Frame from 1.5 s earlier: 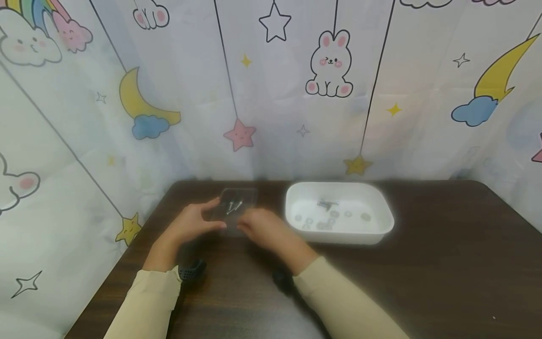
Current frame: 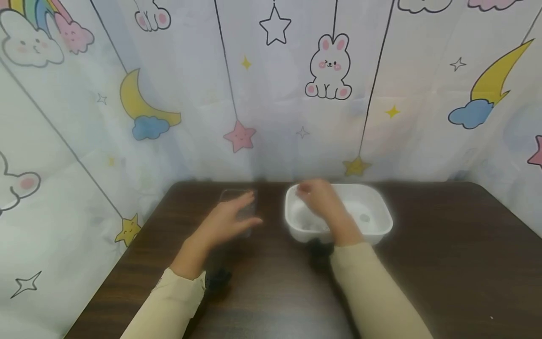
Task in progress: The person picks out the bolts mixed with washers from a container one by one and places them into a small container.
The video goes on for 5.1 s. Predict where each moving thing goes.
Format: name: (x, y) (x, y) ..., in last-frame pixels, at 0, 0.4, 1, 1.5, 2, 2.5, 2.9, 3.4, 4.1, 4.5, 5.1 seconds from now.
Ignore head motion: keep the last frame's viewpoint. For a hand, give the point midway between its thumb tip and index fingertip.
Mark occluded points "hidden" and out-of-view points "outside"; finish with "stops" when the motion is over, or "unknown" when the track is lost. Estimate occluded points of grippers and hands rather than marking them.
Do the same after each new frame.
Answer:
small silver bolt: hidden hidden hidden hidden (310, 209) (311, 208) (310, 205) (309, 202) (304, 200) (301, 200) (295, 199)
left hand: (259, 209) (289, 213) (295, 214) stops
right hand: (299, 191) (315, 200) (317, 206) (318, 215) (314, 215) (314, 215) (312, 212) (310, 207) (305, 200) (303, 199) (297, 195)

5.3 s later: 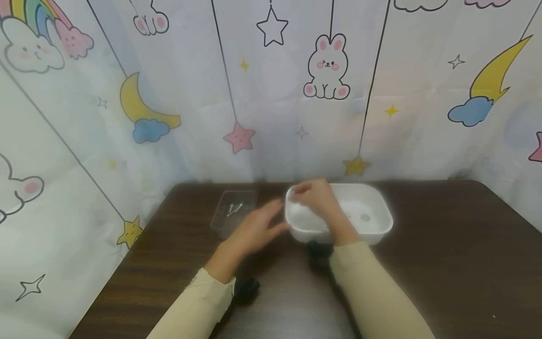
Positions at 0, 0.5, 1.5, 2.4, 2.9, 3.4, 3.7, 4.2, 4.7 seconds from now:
small silver bolt: (291, 197) (280, 195) (247, 209) (236, 221) (236, 220) (239, 219) (239, 214) (240, 206) (244, 206)
left hand: (291, 213) (267, 204) (226, 211) stops
right hand: (294, 194) (280, 195) (248, 210) (236, 224) stops

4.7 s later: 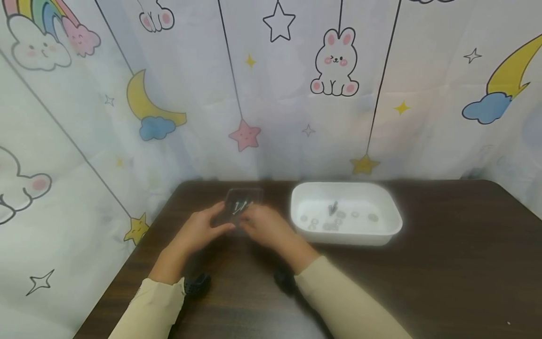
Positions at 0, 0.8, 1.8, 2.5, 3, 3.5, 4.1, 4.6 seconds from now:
small silver bolt: (333, 208) (333, 208) hidden hidden hidden hidden hidden (315, 204)
left hand: (230, 214) (231, 211) (276, 212) (301, 216) stops
right hand: (241, 225) (253, 211) (312, 193) (331, 211) (331, 219) (322, 219) (323, 222) (315, 213)

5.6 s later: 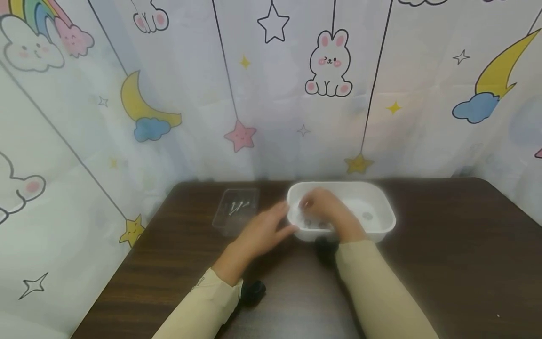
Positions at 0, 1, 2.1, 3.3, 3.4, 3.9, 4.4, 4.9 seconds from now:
small silver bolt: (304, 204) (293, 204) (267, 196) (240, 217) (238, 218) (235, 220) hidden hidden
left hand: (297, 215) (296, 213) (254, 209) (226, 213) stops
right hand: (306, 211) (295, 205) (267, 198) (241, 220) (240, 221) (235, 223) stops

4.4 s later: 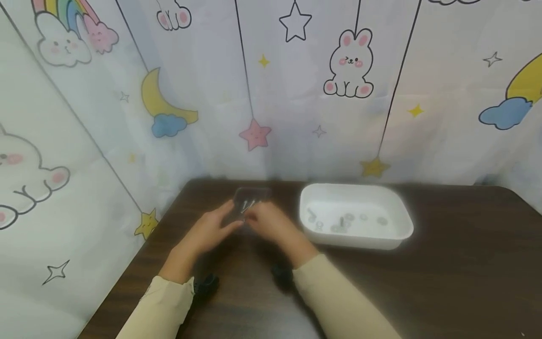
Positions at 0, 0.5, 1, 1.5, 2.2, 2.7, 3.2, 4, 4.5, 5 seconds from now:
right hand: (245, 222) (246, 223) (247, 223) (252, 216) (287, 193) (307, 195) (313, 203) (316, 219) (313, 218) (310, 219)

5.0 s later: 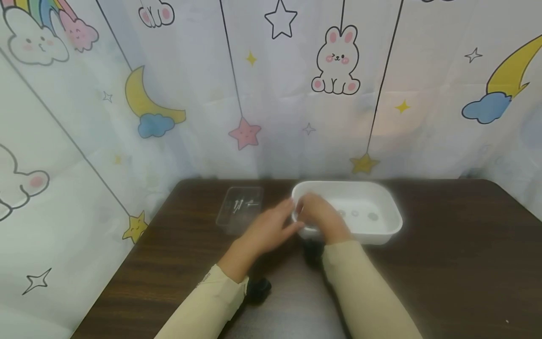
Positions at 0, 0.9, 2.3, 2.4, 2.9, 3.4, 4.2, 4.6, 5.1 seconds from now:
small silver bolt: (300, 209) (300, 203) (296, 195) (295, 194) (292, 187) (282, 185) (248, 210) (243, 217) (241, 219)
left hand: (303, 211) (304, 210) (304, 210) (304, 210) (298, 211) (274, 209) (228, 208) (229, 212) (230, 213)
right hand: (301, 217) (302, 208) (298, 189) (298, 188) (293, 185) (282, 187) (250, 214) (245, 220) (242, 222)

